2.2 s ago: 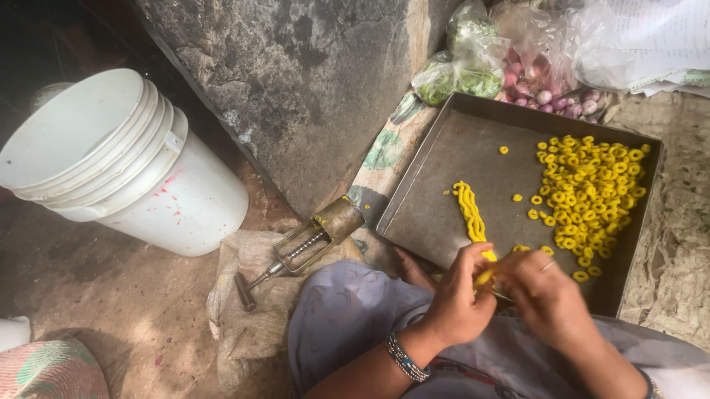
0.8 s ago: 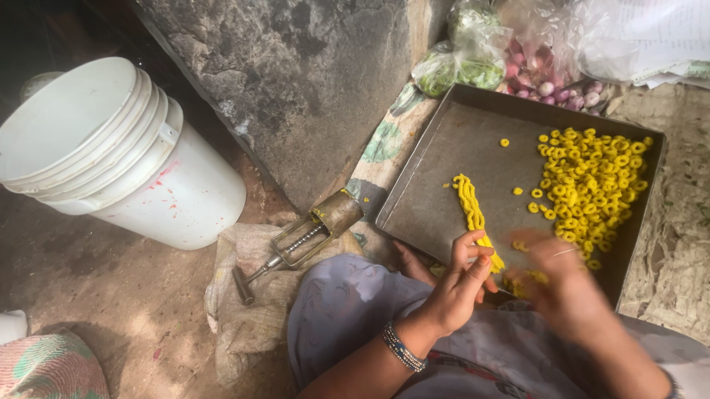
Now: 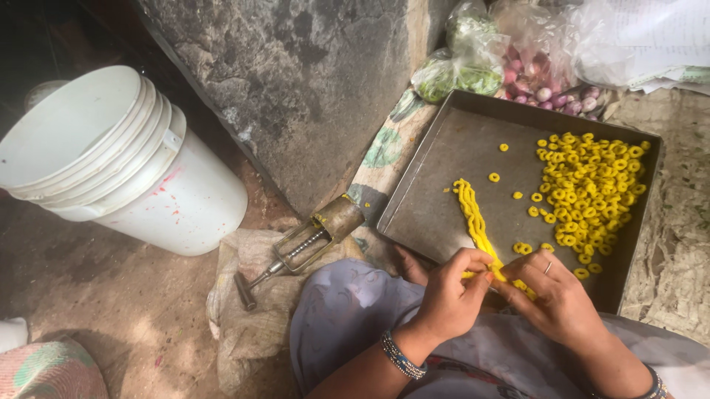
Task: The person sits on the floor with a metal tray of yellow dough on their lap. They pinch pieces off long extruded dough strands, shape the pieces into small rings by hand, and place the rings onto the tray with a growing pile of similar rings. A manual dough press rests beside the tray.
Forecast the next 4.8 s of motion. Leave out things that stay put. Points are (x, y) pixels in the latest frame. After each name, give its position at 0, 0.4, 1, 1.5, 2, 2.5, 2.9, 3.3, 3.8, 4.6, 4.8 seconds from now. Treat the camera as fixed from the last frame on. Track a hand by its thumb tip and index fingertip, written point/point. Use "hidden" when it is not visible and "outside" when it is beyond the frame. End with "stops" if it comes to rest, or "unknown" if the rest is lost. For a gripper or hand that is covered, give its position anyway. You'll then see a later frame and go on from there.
yellow dough strand: hidden hidden hidden hidden hidden (485, 247) (489, 248) (499, 163) (496, 246) (498, 251) (496, 258)
left hand: (486, 274)/(488, 262) (480, 281)/(496, 272) (480, 275)/(486, 257) (481, 274)/(484, 242) (448, 250)/(435, 216) (446, 252)/(436, 222) (448, 253)/(440, 225) (446, 248)/(439, 220) (489, 258)/(481, 231) (485, 260)/(489, 250) (482, 272)/(494, 258)
right hand: (503, 290)/(508, 275) (508, 280)/(515, 270) (503, 282)/(504, 268) (495, 287)/(507, 276) (553, 193)/(548, 185) (478, 259)/(491, 254) (482, 250)/(491, 249) (507, 172)/(510, 165) (503, 254)/(504, 240) (503, 267)/(510, 253) (516, 259)/(518, 252)

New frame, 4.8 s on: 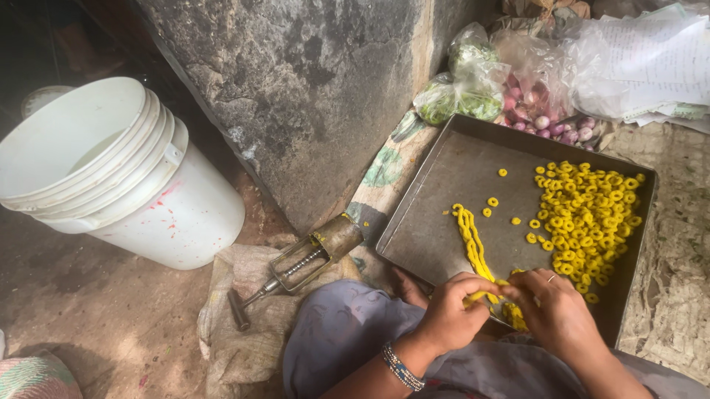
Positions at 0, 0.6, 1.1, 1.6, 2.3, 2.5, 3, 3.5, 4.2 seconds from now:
yellow dough strand: (496, 288) (484, 293) (494, 295) (501, 291) (492, 294) (488, 295) (505, 296) (474, 298) (488, 293)
left hand: (482, 303)/(494, 289) (483, 302)/(477, 267) (485, 293)/(486, 282) (483, 312)/(494, 293) (486, 299)/(480, 271) (483, 298)/(482, 286) (483, 298)/(487, 290) (475, 316)/(485, 270) (480, 299)/(482, 285)
right hand: (516, 290)/(518, 283) (506, 305)/(499, 290) (497, 309)/(501, 295) (505, 300)/(514, 291) (508, 302)/(506, 292) (505, 301)/(501, 297) (505, 312)/(510, 299) (545, 283)/(549, 256) (500, 306)/(500, 296)

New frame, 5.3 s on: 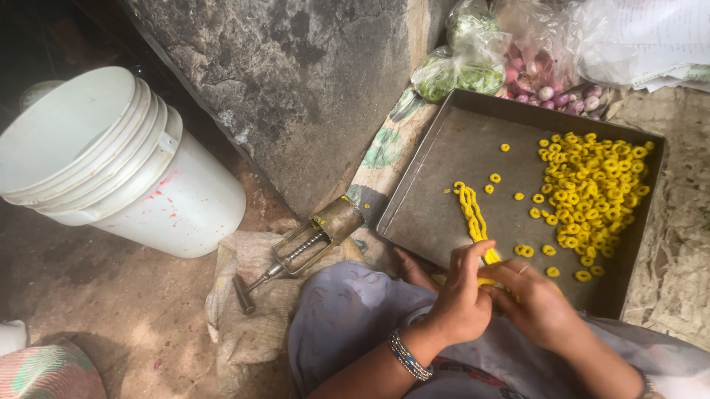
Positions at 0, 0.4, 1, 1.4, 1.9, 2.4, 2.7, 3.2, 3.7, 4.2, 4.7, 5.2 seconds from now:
yellow dough strand: (486, 282) (495, 267) hidden hidden hidden hidden hidden hidden hidden hidden hidden hidden
yellow dough strand: hidden hidden hidden hidden (486, 232) (496, 251) (497, 268) (507, 282) (490, 277) (483, 282) (494, 273) (505, 279)
left hand: (476, 289)/(484, 244) (479, 272)/(482, 264) (472, 274)/(464, 233) (448, 266)/(438, 235) (453, 264)/(446, 235) (492, 271)/(482, 237) (487, 270)/(482, 256) (490, 276)/(487, 261) (483, 288)/(498, 267) (485, 290)/(486, 249) (483, 276)/(484, 260) (484, 291)/(496, 273)
right hand: (493, 287)/(493, 270) (508, 263)/(499, 280) (563, 228)/(545, 218) (497, 242)/(499, 238) (498, 233)/(503, 226) (511, 243)/(507, 228) (527, 273)/(527, 280) (506, 292)/(509, 277) (526, 273)/(524, 263) (512, 290)/(497, 275) (504, 290)/(509, 275) (506, 286)/(516, 274)

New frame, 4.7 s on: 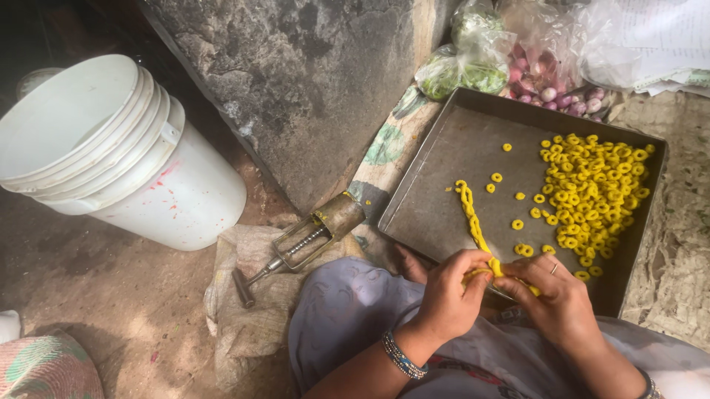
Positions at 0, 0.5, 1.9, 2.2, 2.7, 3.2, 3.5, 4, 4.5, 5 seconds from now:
yellow dough strand: (496, 270) (507, 276) (511, 277) (493, 283) (486, 282) (498, 279) (508, 276) (476, 278) (497, 271) (510, 275)
left hand: (486, 273)/(487, 257) (486, 287)/(498, 270) (484, 273)/(489, 265) (482, 291)/(498, 272) (483, 293)/(490, 253) (488, 278)/(487, 270) (479, 275)/(487, 269) (473, 288)/(490, 260) (482, 278)/(489, 269) (484, 282)/(491, 240)
right hand: (506, 287)/(510, 273) (508, 284)/(518, 271) (506, 287)/(515, 276) (512, 281)/(517, 276) (503, 290)/(496, 276) (505, 292)/(509, 277) (506, 288)/(515, 276) (567, 260)/(565, 250) (500, 281)/(502, 285) (516, 274)/(517, 265)

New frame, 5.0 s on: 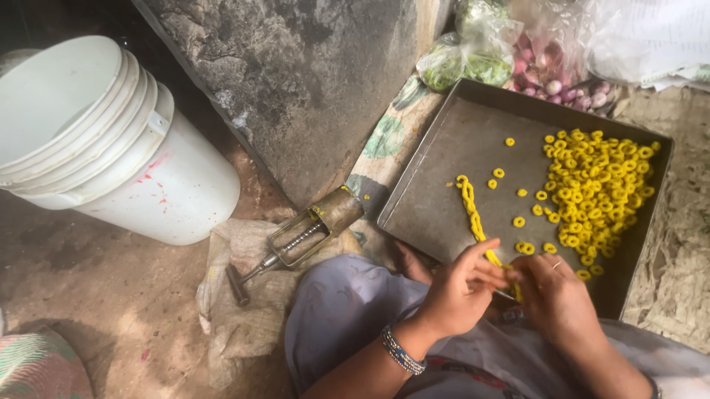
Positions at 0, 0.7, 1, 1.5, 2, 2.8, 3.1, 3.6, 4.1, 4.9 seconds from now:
yellow dough strand: hidden (482, 231) (484, 237) (485, 236) (501, 185) (498, 259) (511, 260) (478, 258) (491, 257) (496, 265)
left hand: (486, 282)/(494, 239) (451, 231)/(448, 204) (454, 231)/(450, 204) (452, 234)/(448, 207) (451, 229)/(446, 201) (487, 257)/(487, 248) (483, 252)/(487, 244) (479, 268)/(486, 234) (485, 255)/(479, 236) (487, 269)/(493, 255)
right hand: (518, 273)/(519, 264) (483, 254)/(493, 252) (482, 236)/(489, 231) (486, 256)/(498, 249) (519, 183)/(524, 176) (507, 272)/(511, 260) (508, 269)/(515, 257) (572, 245)/(572, 227) (508, 269)/(510, 260) (505, 270)/(515, 261)

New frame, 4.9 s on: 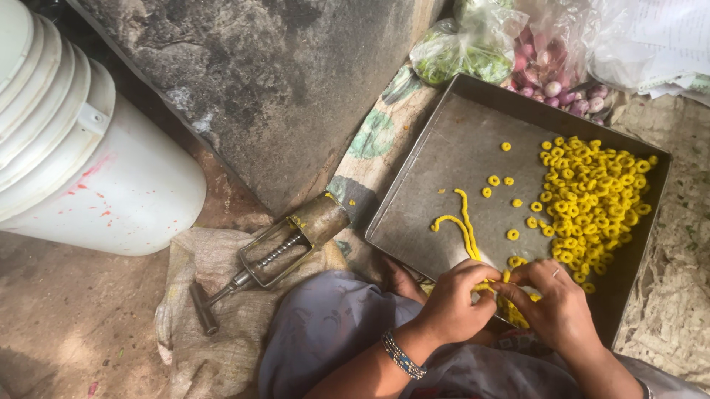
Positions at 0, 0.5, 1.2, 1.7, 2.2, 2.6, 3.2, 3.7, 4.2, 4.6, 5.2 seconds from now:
yellow dough strand: (496, 283) (481, 267) (493, 277) (495, 282) (501, 294) (487, 285) (495, 279) (495, 282) (495, 287) (497, 284) (479, 268)
left hand: (490, 291)/(497, 275) (486, 271)/(487, 246) (486, 279)/(488, 265) (493, 285)/(493, 276) (495, 290)/(492, 276) (491, 285)/(491, 268) (488, 280)/(488, 264) (479, 278)/(482, 270) (484, 281)/(489, 268) (482, 288)/(494, 277) (482, 276)/(481, 244)
right hand: (505, 288)/(516, 279) (544, 274)/(546, 248) (506, 290)/(509, 277) (510, 298)/(510, 281) (505, 305)/(505, 291) (509, 297)/(505, 281) (505, 297)/(503, 275) (510, 289)/(509, 291) (491, 302)/(497, 291) (500, 294)/(510, 284) (512, 303)/(506, 266)

